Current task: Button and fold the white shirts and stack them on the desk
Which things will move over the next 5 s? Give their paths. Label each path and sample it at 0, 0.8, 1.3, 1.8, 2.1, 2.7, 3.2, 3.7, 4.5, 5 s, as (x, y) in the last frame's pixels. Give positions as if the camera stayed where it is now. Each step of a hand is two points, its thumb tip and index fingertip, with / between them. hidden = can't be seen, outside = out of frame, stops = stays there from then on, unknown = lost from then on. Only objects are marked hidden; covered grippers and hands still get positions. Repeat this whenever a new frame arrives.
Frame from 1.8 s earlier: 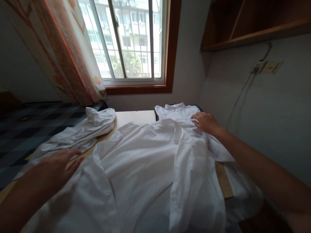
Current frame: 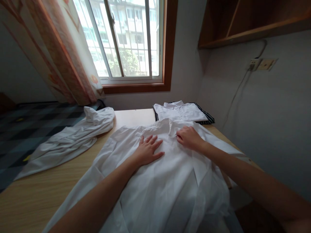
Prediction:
left hand: (164, 153)/(163, 141) (160, 145)/(156, 135) (159, 147)/(161, 140) (155, 129)/(151, 130) (155, 129)/(153, 133) (152, 129)/(153, 127) (152, 133)/(159, 129) (151, 131)/(156, 122) (162, 140)/(166, 134) (163, 149)/(164, 139)
right hand: (178, 136)/(179, 139) (162, 139)/(160, 142) (172, 140)/(169, 135) (160, 149)/(159, 141) (160, 149)/(158, 141) (180, 126)/(179, 123) (178, 127)/(179, 127) (180, 123)/(181, 125) (179, 124)/(180, 123) (185, 129)/(190, 131)

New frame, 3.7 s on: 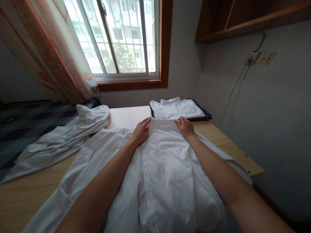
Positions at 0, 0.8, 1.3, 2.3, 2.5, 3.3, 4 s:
left hand: (147, 129)/(152, 119) (158, 138)/(162, 132) (159, 147)/(160, 137) (160, 147)/(161, 136) (161, 147)/(161, 136) (162, 149)/(161, 136) (158, 141)/(156, 132)
right hand: (176, 121)/(177, 122) (176, 122)/(177, 120) (182, 126)/(187, 128) (228, 110)/(236, 121) (223, 112)/(235, 112) (162, 134)/(156, 130) (164, 139)/(164, 131)

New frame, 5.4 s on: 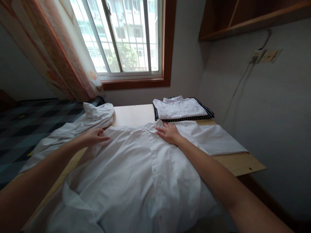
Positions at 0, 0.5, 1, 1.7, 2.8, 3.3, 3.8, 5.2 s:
white long-sleeved button-up shirt: (152, 176) (152, 176) (155, 175) (157, 173) (156, 177) (156, 178) (156, 177) (152, 173)
left hand: (112, 133)/(103, 137) (110, 138)/(105, 138) (149, 134)/(148, 138) (158, 144)/(159, 144) (137, 148)/(135, 152) (138, 144)/(140, 151) (132, 150)/(128, 153) unknown
right hand: (156, 132)/(155, 128) (157, 135)/(151, 133) (156, 135)/(152, 133) (152, 132)/(152, 128) (158, 129)/(160, 132) (160, 128)/(162, 130) stops

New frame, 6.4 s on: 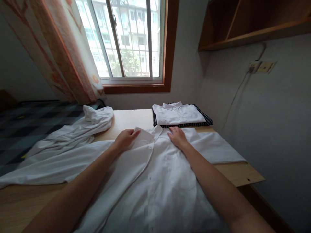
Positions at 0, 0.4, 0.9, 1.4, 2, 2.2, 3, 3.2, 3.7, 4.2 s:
left hand: (141, 131)/(137, 139) (137, 131)/(135, 136) (139, 133)/(135, 134) (135, 127)/(131, 129) (145, 137)/(146, 137) (148, 141)/(148, 135) (142, 152)/(140, 142) (134, 147)/(131, 138) (132, 135)/(120, 143) unknown
right hand: (169, 132)/(169, 128) (173, 141)/(174, 134) (166, 130)/(169, 131) (163, 123)/(164, 123) (159, 135)/(156, 136) (158, 138)/(156, 136) (159, 139)/(157, 136) (159, 139)/(154, 132) (156, 142)/(148, 143) (156, 143)/(148, 144)

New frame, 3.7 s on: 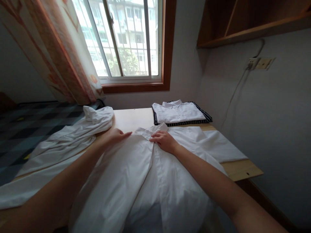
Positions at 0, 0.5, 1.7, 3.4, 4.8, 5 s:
right hand: (157, 141)/(149, 142) (156, 141)/(149, 142) (159, 142)/(150, 142) (156, 133)/(152, 132) (155, 134)/(157, 136) (152, 136)/(156, 137)

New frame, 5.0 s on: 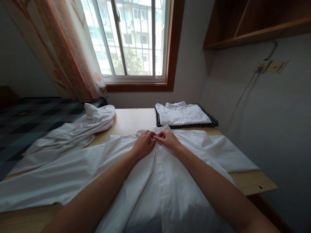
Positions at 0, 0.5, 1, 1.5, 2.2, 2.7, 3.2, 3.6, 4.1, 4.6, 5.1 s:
left hand: (153, 141)/(156, 137) (152, 138)/(154, 138) (153, 136)/(154, 137) (153, 137)/(154, 138) (152, 135)/(153, 137) (153, 136)/(152, 137) (153, 137)/(152, 137) (152, 137)/(153, 137) (151, 137)/(153, 138) (153, 135)/(152, 137) (155, 134)/(152, 137)
right hand: (155, 137)/(159, 139) (158, 137)/(157, 137) (157, 137)/(156, 137) (157, 138)/(155, 139) (155, 137)/(153, 138) (154, 138)/(153, 138) (154, 137)/(153, 138) (154, 138)/(153, 138) (154, 137)/(154, 137) stops

